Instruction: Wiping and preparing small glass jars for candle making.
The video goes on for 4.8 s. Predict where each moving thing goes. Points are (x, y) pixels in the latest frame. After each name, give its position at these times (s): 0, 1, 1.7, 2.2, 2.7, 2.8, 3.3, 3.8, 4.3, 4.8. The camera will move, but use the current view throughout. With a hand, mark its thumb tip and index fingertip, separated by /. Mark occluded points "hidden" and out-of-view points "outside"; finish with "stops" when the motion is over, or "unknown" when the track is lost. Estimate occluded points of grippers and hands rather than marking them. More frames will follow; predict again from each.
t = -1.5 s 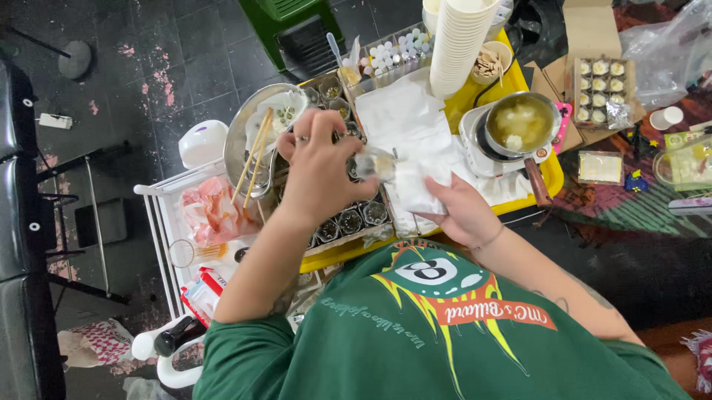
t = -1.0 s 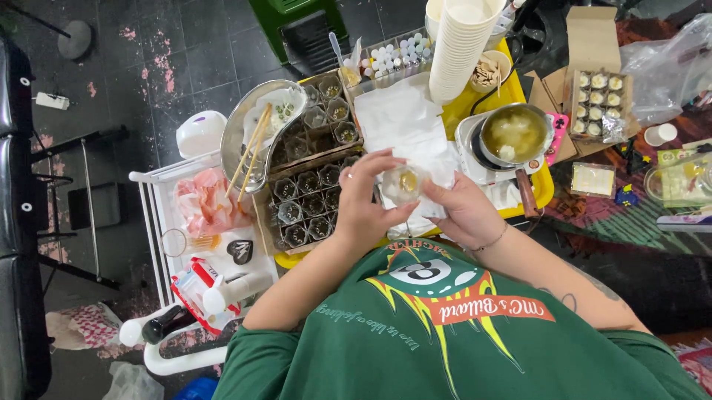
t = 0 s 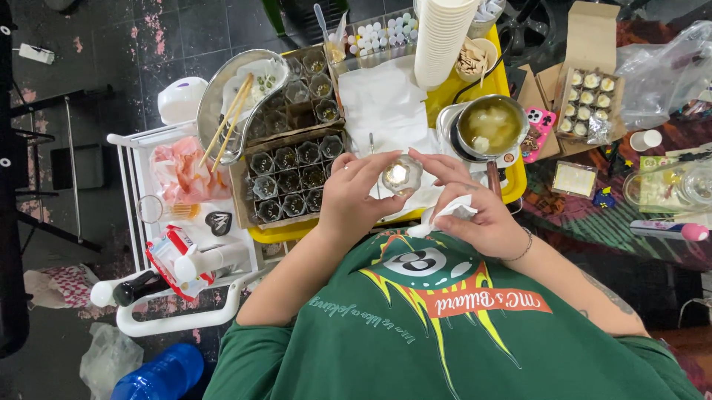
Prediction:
crumpled white tissue: (452, 212) (527, 209) (508, 190) (511, 191) (511, 196) (515, 200) (548, 193) (450, 186) (430, 210) (440, 201)
small glass jar with yellow residue: (400, 176) (413, 170) (405, 173) (410, 173) (413, 174) (413, 174) (412, 181) (409, 196) (395, 184) (403, 186)
left hand: (404, 193)/(397, 155) (418, 188)/(409, 154) (412, 190)/(404, 161) (417, 190)/(409, 158) (418, 192)/(410, 160) (418, 192)/(410, 160) (416, 199)/(409, 164) (413, 217)/(404, 173) (408, 203)/(389, 163) (409, 199)/(393, 166)
right hand: (437, 224)/(437, 225) (525, 210)/(523, 212) (511, 192)/(519, 186) (519, 188)/(525, 193) (518, 195)/(523, 196) (521, 203)/(525, 201) (576, 176)/(555, 175) (448, 184)/(432, 153) (431, 217)/(420, 175) (467, 159)/(405, 163)

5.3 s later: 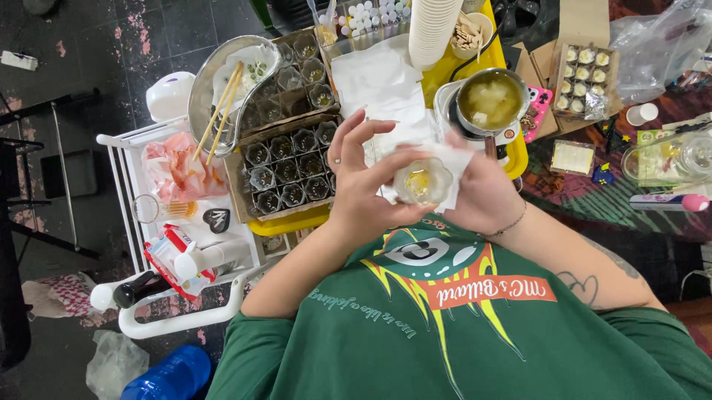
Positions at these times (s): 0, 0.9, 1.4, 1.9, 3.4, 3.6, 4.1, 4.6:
crumpled white tissue: (447, 172) (443, 154) (446, 192) (415, 163) (436, 178) (441, 179) (433, 183) (429, 189)
small glass jar with yellow residue: (421, 182) (428, 187) (434, 193) (402, 168) (297, 104) stops
left hand: (429, 200)/(420, 158) (426, 207)/(430, 170) (430, 211)/(433, 174) (412, 182)/(407, 155) (315, 115)/(290, 96) (316, 113)/(289, 96) (330, 136)/(309, 127) (342, 145)/(314, 134)
right hand: (454, 131)/(400, 148) (462, 122)/(420, 131) (437, 157)/(418, 159) (420, 190)/(413, 141) (451, 168)/(433, 152) (448, 179)/(437, 156) (440, 177)/(429, 163) (435, 185)/(425, 172)

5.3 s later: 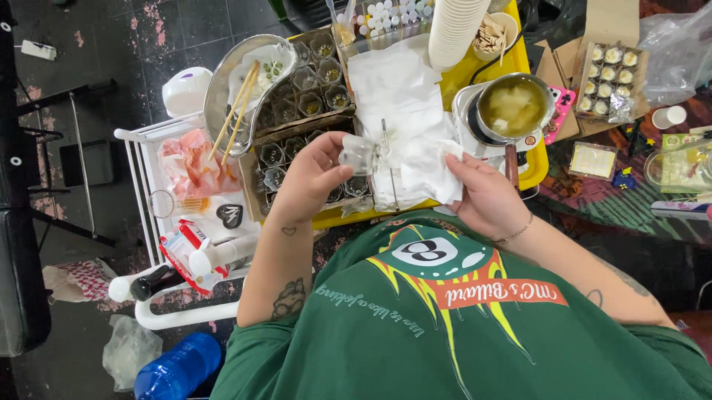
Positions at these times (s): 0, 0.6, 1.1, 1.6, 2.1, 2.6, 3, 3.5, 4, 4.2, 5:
crumpled white tissue: (438, 172) (423, 165) (437, 163) (438, 184) (452, 169) (447, 175) (456, 196) (452, 174) (452, 194) (446, 177) (456, 188)
small faceted glass jar: (358, 154) (405, 163) (420, 171) (423, 185) (435, 164) (436, 182) (443, 193) (439, 175) (440, 190) (436, 178) (328, 137)
left hand: (353, 167)/(356, 141) (410, 184)/(399, 142) (423, 192)/(415, 149) (420, 204)/(428, 159) (442, 188)/(428, 140) (438, 202)/(437, 163) (432, 210)/(441, 177) (443, 191)/(433, 153) (433, 203)/(440, 170) (445, 197)/(439, 157) (341, 147)/(322, 128)
right hand: (452, 157)/(433, 150) (432, 179)/(420, 145) (443, 149)/(424, 142) (437, 151)/(419, 151) (468, 139)/(451, 140) (476, 158)/(436, 123) (443, 151)/(420, 168) (462, 138)/(444, 147) (441, 154)/(422, 155) (445, 142)/(430, 148) (487, 150)/(425, 164)

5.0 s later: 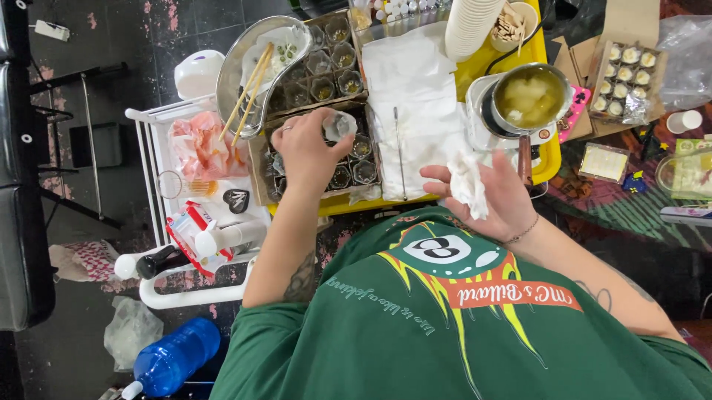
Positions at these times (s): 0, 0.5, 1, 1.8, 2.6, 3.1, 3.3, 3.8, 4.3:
crumpled white tissue: (467, 184) (473, 195) (457, 192) (453, 195) (441, 170) (444, 174) (466, 156) (443, 172) (455, 167)
small faceted glass jar: (359, 147) (359, 147) (359, 147) (352, 142) (432, 158) (438, 160) (434, 158) (440, 178) (438, 165)
left hand: (350, 139)/(332, 119) (361, 134)/(339, 115) (365, 161)/(336, 143) (363, 155)/(339, 148) (420, 177)/(410, 139) (429, 175)/(419, 139) (425, 175)/(412, 143) (444, 195)/(433, 160) (441, 188)/(429, 146)
right hand: (501, 147)/(436, 159) (472, 167)/(444, 171) (456, 171)/(436, 165) (456, 176)/(435, 175) (471, 132)/(421, 130) (455, 152)/(443, 164) (499, 134)/(471, 121) (454, 154)/(424, 147) (464, 156)/(434, 140)

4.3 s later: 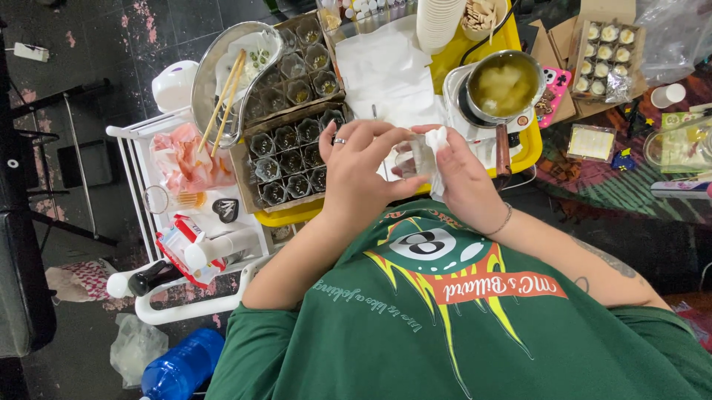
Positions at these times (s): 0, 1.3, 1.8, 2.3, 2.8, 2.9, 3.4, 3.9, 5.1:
crumpled white tissue: (436, 159) (453, 136) (455, 165) (453, 179) (452, 184) (450, 184) (450, 186) (438, 167) (421, 169)
small faceted glass jar: (409, 159) (431, 163) (344, 148) (336, 148) stops
small faceted glass jar: (348, 171) (348, 171) (348, 171) (348, 171) (348, 171) (348, 171) (345, 167) (338, 159) (404, 172)
left hand: (424, 181)/(408, 140) (439, 187)/(429, 142) (365, 164)/(344, 138) (355, 159)/(334, 140) (356, 181)/(330, 168) (357, 181)/(329, 170) (354, 182)/(331, 171) (349, 169)/(327, 159) (409, 196)/(407, 156)
right hand: (444, 147)/(413, 133) (442, 127)/(435, 134) (464, 129)/(443, 145) (455, 162)/(424, 153) (451, 162)/(424, 162) (449, 163)/(424, 163) (449, 167)/(438, 171) (433, 166)/(422, 158) (424, 135)/(396, 152)

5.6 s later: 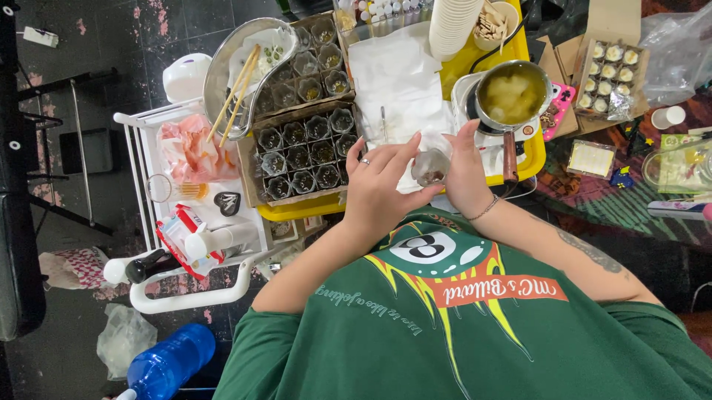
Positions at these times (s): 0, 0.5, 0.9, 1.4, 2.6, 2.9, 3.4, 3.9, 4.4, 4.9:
crumpled white tissue: (435, 149) (426, 164) (414, 156) (425, 143) (448, 133) (430, 161) stops
small faceted glass jar: (429, 168) (420, 169) (394, 149) (401, 146) (408, 155) (405, 161) (398, 160) (360, 165) (352, 168) (348, 171)
left hand: (438, 186)/(420, 137) (427, 188)/(414, 152) (406, 164)/(394, 139) (414, 165)/(394, 135) (426, 176)/(402, 138) (425, 180)/(404, 139) (418, 180)/(401, 142) (375, 178)/(359, 151) (366, 182)/(342, 160) (323, 138)/(303, 128)
right hand: (479, 125)/(421, 141) (451, 124)/(426, 143) (417, 162)/(405, 131) (440, 137)/(416, 116) (456, 137)/(435, 119) (425, 182)/(428, 130) (428, 182)/(419, 140) (431, 173)/(414, 140) (442, 153)/(425, 154) (446, 156)/(427, 157)

